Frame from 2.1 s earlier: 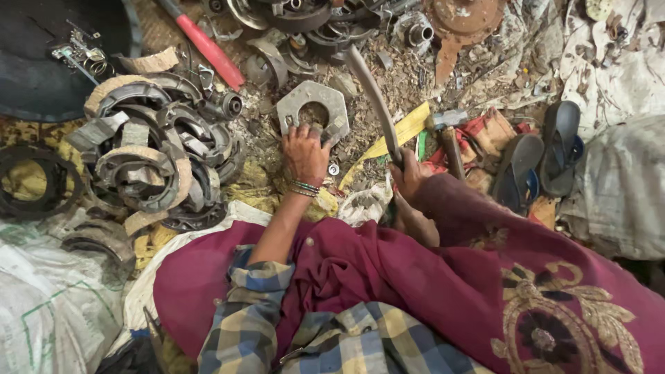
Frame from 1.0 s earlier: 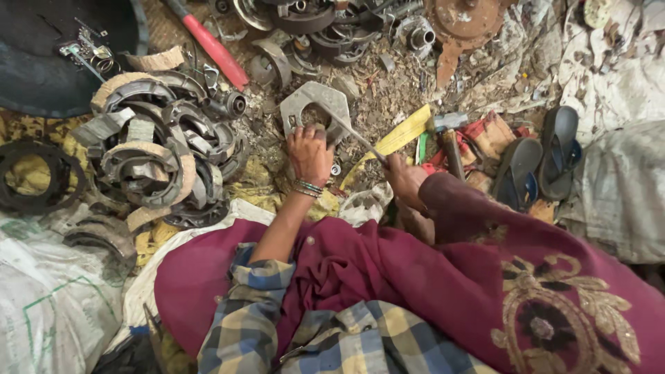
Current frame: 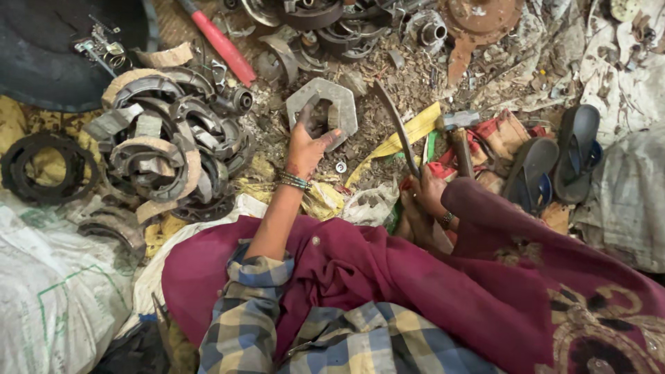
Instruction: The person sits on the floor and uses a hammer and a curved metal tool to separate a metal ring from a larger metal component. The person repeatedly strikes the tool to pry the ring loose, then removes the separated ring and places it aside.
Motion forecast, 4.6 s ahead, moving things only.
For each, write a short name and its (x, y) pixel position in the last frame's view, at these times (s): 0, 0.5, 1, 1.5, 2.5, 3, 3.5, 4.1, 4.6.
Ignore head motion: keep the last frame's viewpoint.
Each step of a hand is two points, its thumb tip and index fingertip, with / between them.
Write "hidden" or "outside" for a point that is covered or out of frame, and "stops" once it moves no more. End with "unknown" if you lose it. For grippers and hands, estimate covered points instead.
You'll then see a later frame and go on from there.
curved metal blade tool: (400, 130) (402, 129) (402, 130) (398, 129) (379, 138) (393, 119) (404, 134) (384, 142) (382, 127)
dark curved brake shoe: (326, 116) (322, 123) (321, 132) (329, 134) stops
left hand: (340, 133)/(322, 98) (327, 124)/(326, 112) (338, 133)/(332, 129) (341, 140)/(339, 133) stops
right hand: (413, 179)/(423, 174) (414, 177)/(423, 167) (414, 179)/(422, 171) (412, 179)/(421, 170) (402, 173)/(410, 168) (409, 175)/(418, 161) (412, 173)/(418, 165) (401, 172)/(404, 166) (403, 176)/(412, 170)

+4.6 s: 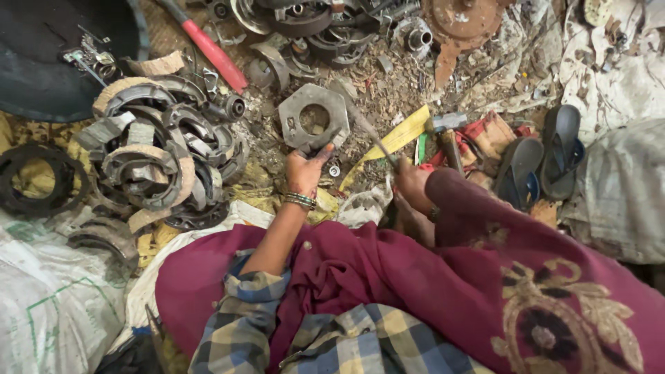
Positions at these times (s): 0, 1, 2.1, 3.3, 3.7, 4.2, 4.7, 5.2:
curved metal blade tool: (370, 130) (385, 105) (375, 135) (398, 137) (394, 148) (373, 142) (357, 139) (366, 125)
right hand: (394, 177)/(402, 171) (400, 166)/(409, 162) (397, 179)/(405, 175) (405, 177)/(415, 171) (404, 172)/(408, 167) (398, 180)/(402, 178) (391, 178)/(397, 171) (397, 168)/(406, 163)

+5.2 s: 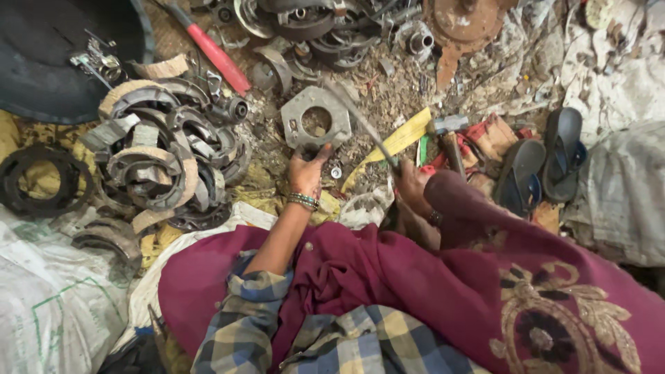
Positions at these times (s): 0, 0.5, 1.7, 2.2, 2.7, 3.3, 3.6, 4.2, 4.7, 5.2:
curved metal blade tool: (367, 127) (382, 113) (385, 108) (372, 124) (369, 127) (347, 133) (350, 127) (351, 114) (355, 114) (364, 125)
dark curved brake shoe: (319, 142) (317, 141) (319, 140) (308, 141) (328, 134) (330, 139) (331, 138) (331, 137) (333, 137) (326, 141)
left hand: (328, 147)/(321, 146) (328, 145)/(321, 149) (325, 147)/(318, 143) (319, 141)/(315, 146) (333, 154)/(328, 139) (338, 155)/(332, 150) (338, 155)/(335, 148) (343, 153)/(333, 148) (341, 153)/(334, 150) (337, 149)/(332, 142)
right hand: (397, 170)/(405, 165) (400, 174)/(409, 161) (398, 179)/(405, 164) (398, 174)/(403, 169) (390, 175)/(398, 163) (376, 177)/(383, 165) (374, 172)/(383, 168) (376, 168)/(383, 163) (376, 166)/(384, 157) (390, 178)/(398, 168)

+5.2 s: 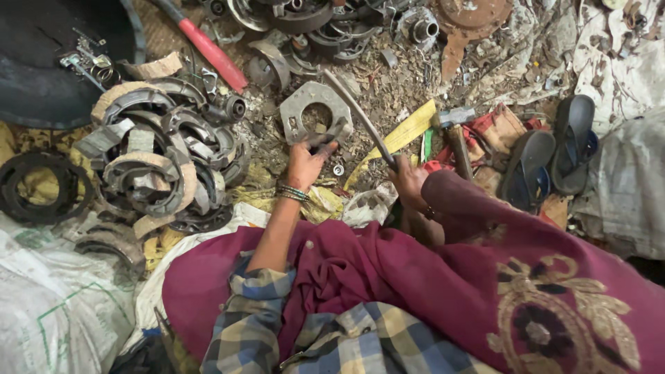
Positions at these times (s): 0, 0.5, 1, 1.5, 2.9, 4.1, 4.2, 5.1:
curved metal blade tool: (364, 121) (358, 134) (371, 123) (388, 104) (355, 135) (374, 124) (352, 134) (357, 132)
left hand: (336, 146)/(331, 139) (318, 140)/(314, 130) (323, 149)/(317, 132) (323, 150)/(320, 133) (329, 147)/(323, 131) (332, 150)/(325, 136) stops
right hand: (391, 174)/(399, 164) (387, 181)/(396, 172) (393, 175)/(399, 166) (400, 165)/(408, 152) (393, 171)/(400, 167) (400, 161)/(406, 152) (390, 168)/(397, 163) (389, 179)/(396, 170)

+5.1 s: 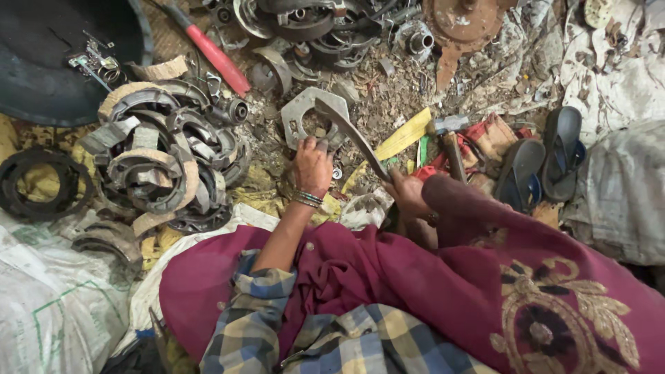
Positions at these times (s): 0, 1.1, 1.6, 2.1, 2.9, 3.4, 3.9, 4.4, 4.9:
curved metal blade tool: (355, 138) (379, 140) (378, 139) (380, 139) (377, 137) (377, 136) (339, 141) (353, 144) (362, 135)
dark curved brake shoe: (328, 140) (314, 124) (318, 132) (319, 140) (314, 137) (311, 138) (314, 143) stops
left hand: (331, 156)/(323, 142) (328, 139)/(319, 118) (329, 140)/(324, 130) (318, 131)/(319, 134) (313, 133)/(311, 130) (319, 142)/(318, 139) (324, 145)/(319, 144) stops

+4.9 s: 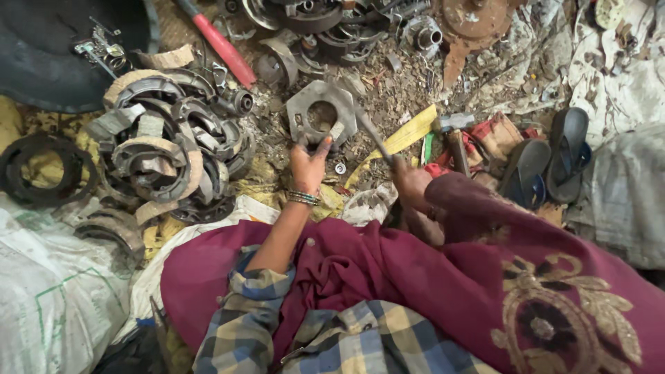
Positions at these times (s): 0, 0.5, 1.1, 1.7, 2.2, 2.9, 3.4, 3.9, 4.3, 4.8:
curved metal blade tool: (370, 129) (422, 126) (421, 112) stops
dark curved brake shoe: (321, 135) (329, 132) (209, 137) hidden hidden hidden hidden hidden hidden hidden
grey curved brake shoe: (284, 58) (284, 58) (284, 58) (284, 58) (284, 58) (284, 58) (284, 58) (284, 58) (303, 40) (346, 53)
left hand: (331, 135)/(328, 138) (345, 137)/(332, 133) (241, 140)/(237, 132) (297, 230)/(300, 221) (313, 224)/(315, 214) (291, 213)/(283, 201) (296, 157)/(284, 141) (306, 105)/(288, 89) (293, 68)/(275, 65) (328, 108)/(310, 95)
right hand: (390, 172)/(396, 161) (430, 190)/(447, 158) (486, 226)/(499, 214) outside outside outside (502, 267)/(497, 207) (439, 152)/(443, 133) (449, 167)/(455, 147) (458, 170)/(477, 146)

